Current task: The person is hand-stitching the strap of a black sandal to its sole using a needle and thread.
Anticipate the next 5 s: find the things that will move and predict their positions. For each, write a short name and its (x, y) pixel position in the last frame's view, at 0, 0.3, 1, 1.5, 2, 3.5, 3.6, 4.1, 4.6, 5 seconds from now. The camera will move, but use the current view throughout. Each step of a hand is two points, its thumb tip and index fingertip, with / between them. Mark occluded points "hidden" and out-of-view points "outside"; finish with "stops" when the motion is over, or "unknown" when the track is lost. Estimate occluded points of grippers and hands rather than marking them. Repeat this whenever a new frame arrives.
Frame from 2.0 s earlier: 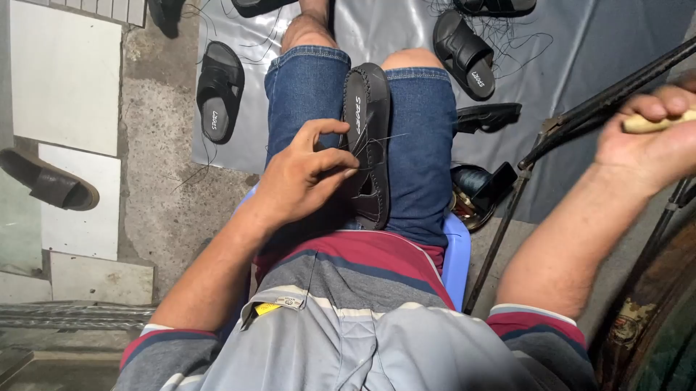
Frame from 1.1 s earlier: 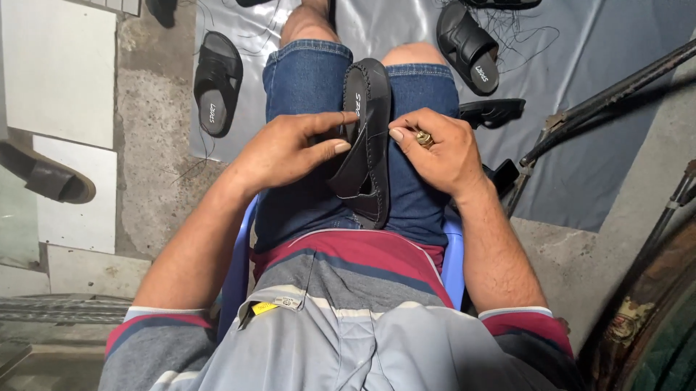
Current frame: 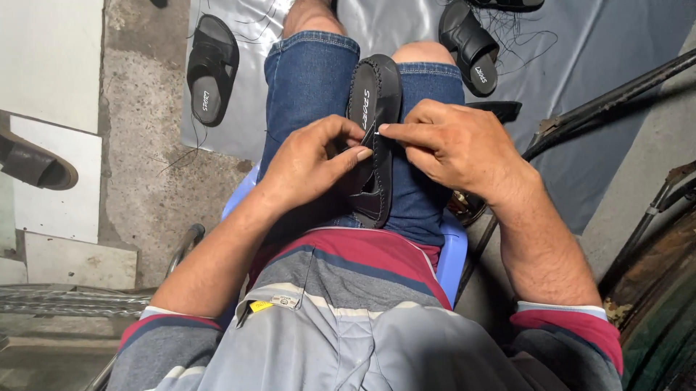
stitching awl with brass handle: (398, 135) (398, 136) (399, 137) (392, 135) hidden hidden (589, 112) (420, 134) (421, 139) (412, 135)
black stitching thread: (368, 138) (369, 143) (337, 144) (366, 130) (415, 132) (390, 139) (407, 134) (368, 127) (380, 119) (295, 130)
left hand: (365, 155)/(363, 136) (367, 154)/(364, 143) (320, 150)/(323, 142) (356, 143)/(360, 109) (375, 138)/(388, 118) (350, 162)/(358, 149) (341, 151)/(352, 125) (267, 128)/(289, 140) (339, 138)/(364, 120) (217, 105)/(207, 111)
right hand: (404, 142)/(387, 132) (404, 145)/(387, 135) (389, 140)/(384, 132) (388, 142)/(382, 130) (468, 138)/(446, 108) unknown

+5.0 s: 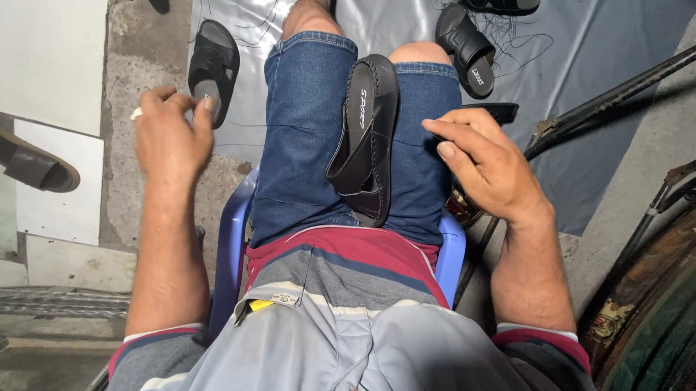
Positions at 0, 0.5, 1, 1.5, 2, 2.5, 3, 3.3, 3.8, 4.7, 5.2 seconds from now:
stitching awl with brass handle: (408, 129) (397, 124) (398, 125) (396, 126) (394, 127) (393, 128) (430, 133) (457, 137) (406, 143) (428, 129) (432, 129)
black stitching thread: (294, 127) (368, 131) (368, 130) (375, 139) (357, 136) (362, 121) (406, 122) (410, 125) (373, 131) (384, 127) (386, 121)
left hand: (217, 101)/(207, 108) (366, 147)/(361, 130) (366, 143)/(364, 134) (372, 147)/(372, 138) (343, 144)/(349, 139) (354, 127)/(360, 109) (360, 135)/(385, 104) (387, 136)/(393, 126) (370, 154)/(375, 147) (328, 163)/(339, 170) (355, 139)/(363, 114)
right hand: (440, 146)/(423, 126) (406, 129)/(388, 120) (408, 132)/(386, 122) (402, 132)/(383, 122) (392, 135)/(381, 127) (390, 135)/(379, 124) (468, 140)/(435, 107) (421, 143)/(422, 97) (394, 146)/(402, 139) (404, 121)/(405, 117) (404, 114)/(402, 113)

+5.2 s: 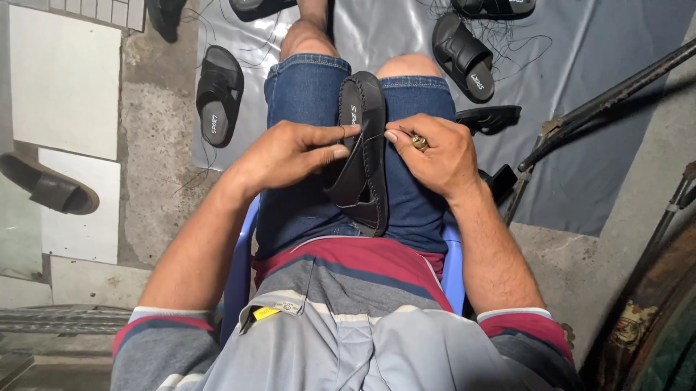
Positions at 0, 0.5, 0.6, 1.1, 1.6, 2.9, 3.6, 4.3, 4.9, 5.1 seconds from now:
stitching awl with brass handle: (418, 141) (404, 139) (394, 145) (384, 144) hidden (377, 147) (398, 144) (388, 145) (379, 146) (377, 146)
black stitching thread: (373, 136) (311, 135) (311, 137) (353, 148) (365, 149) (356, 140) (334, 141) (362, 147) (336, 146) (351, 146)
left hand: (344, 155)/(351, 131) (234, 105)/(226, 117) (239, 103)/(229, 120) (341, 151)/(338, 124) (364, 156)/(361, 146) (344, 155)/(361, 116) (287, 146)/(300, 101) (359, 156)/(358, 145) (312, 160)/(316, 153) (338, 158)/(343, 152)
right hand: (390, 128)/(388, 127) (408, 144)/(389, 127) (399, 153)/(380, 141) (395, 151)/(371, 139) (391, 155)/(380, 150) (373, 149)/(364, 137) (409, 152)/(383, 134) (382, 149)/(379, 148) (373, 147)/(369, 140) (370, 146)/(365, 139)

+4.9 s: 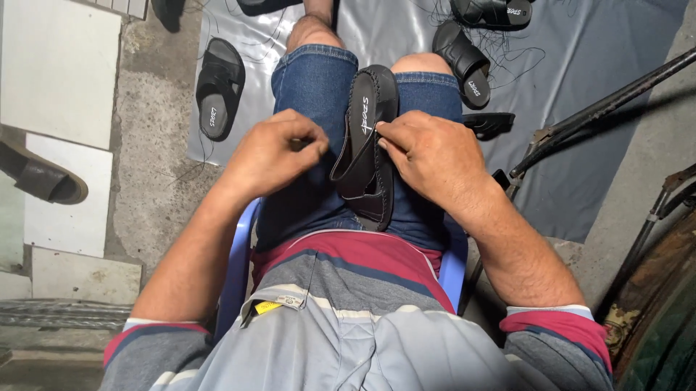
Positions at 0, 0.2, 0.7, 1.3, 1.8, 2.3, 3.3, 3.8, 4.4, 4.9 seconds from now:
stitching awl with brass handle: (389, 136) (387, 135) (403, 136) (424, 136) (402, 144) (629, 112) (410, 135) (411, 128) (398, 124) (402, 123)
black stitching thread: (346, 135) (363, 133) (367, 130) (392, 128) (371, 131) (414, 128) (375, 115) (362, 130) (372, 129) (385, 131)
left hand: (322, 148)/(325, 141) (350, 144)/(355, 139) (347, 145)/(379, 112) (382, 132)/(386, 125) (372, 154)/(373, 146) (345, 157)/(354, 113) (353, 133)/(365, 108) (342, 135)/(341, 124) (372, 142)/(365, 126) (383, 138)/(379, 128)
right hand: (383, 136)/(380, 129) (380, 135)/(375, 128) (396, 151)/(377, 128) (401, 141)/(394, 109) (398, 146)/(402, 142) (651, 85)/(643, 52) (389, 122)/(382, 115) (417, 141)/(396, 120) (408, 130)/(386, 120) (411, 131)/(392, 121)

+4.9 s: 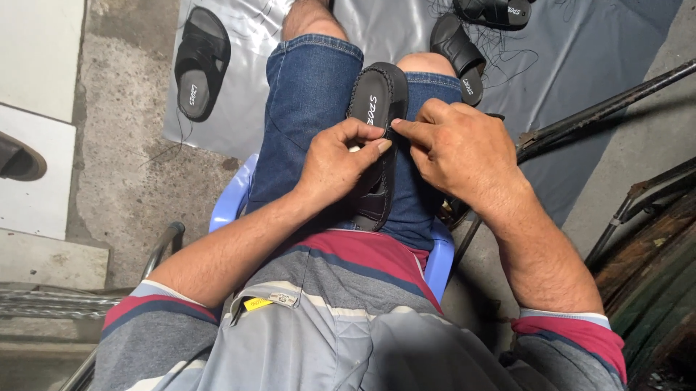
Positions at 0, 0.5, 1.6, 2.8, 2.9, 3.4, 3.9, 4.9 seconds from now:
black cross-strap sandal: (376, 147) (372, 144) (355, 163) (370, 152) (370, 153) (372, 155) (374, 179) (377, 145)
stitching awl with brass handle: (408, 131) (404, 130) hidden hidden hidden (446, 144) (439, 152) (417, 159)
black stitching thread: (387, 136) (386, 135) (388, 131) (375, 126) (378, 128) (399, 127) (400, 148) (384, 126)
left hand: (385, 143)/(381, 133) (383, 145)/(382, 133) (368, 146)/(382, 142) (364, 142)/(391, 94) (361, 139)/(392, 109) (361, 133)/(374, 107) (388, 162)/(397, 152) (375, 130)/(382, 121)
right hand: (416, 141)/(397, 128) (408, 130)/(394, 126) (401, 137)/(397, 128) (396, 146)/(383, 129) (403, 149)/(387, 133) (413, 143)/(415, 123) (407, 148)/(414, 159) (393, 155)/(388, 132)

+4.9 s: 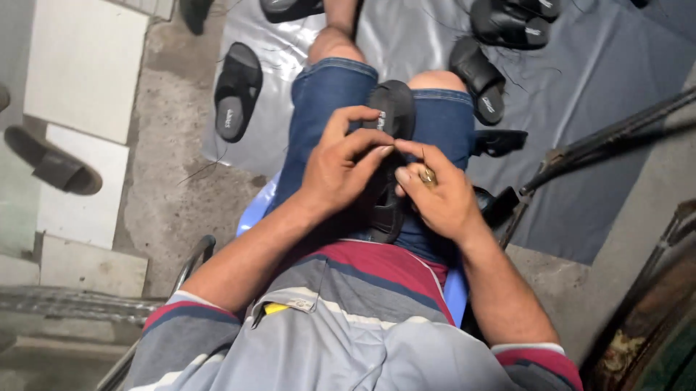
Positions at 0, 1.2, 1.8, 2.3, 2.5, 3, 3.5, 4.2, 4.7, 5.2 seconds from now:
stitching awl with brass handle: (426, 176) (667, 227) (442, 160) (436, 149) (431, 149) (448, 151) (419, 148) (416, 147) (413, 146) (410, 145)
black stitching thread: (395, 143) (392, 152) (401, 155) (398, 139) (381, 144) (377, 148) (381, 151) (390, 150) stops
left hand: (385, 147)/(392, 138) (387, 179)/(392, 172) (357, 171)/(360, 162) (383, 173)/(385, 136) (371, 162)/(382, 144) (323, 130)/(329, 136) (357, 158)/(353, 146) (385, 155)/(386, 152) (390, 153)/(393, 150) (387, 155)/(389, 145)
right hand: (403, 172)/(398, 150) (650, 164)/(669, 154) (419, 148)/(421, 141) (419, 132)/(418, 126) (416, 131)/(415, 127) (416, 148)/(413, 132) (432, 158)/(405, 143) (434, 154)/(403, 140) (414, 159)/(404, 140) (411, 148)/(398, 140)

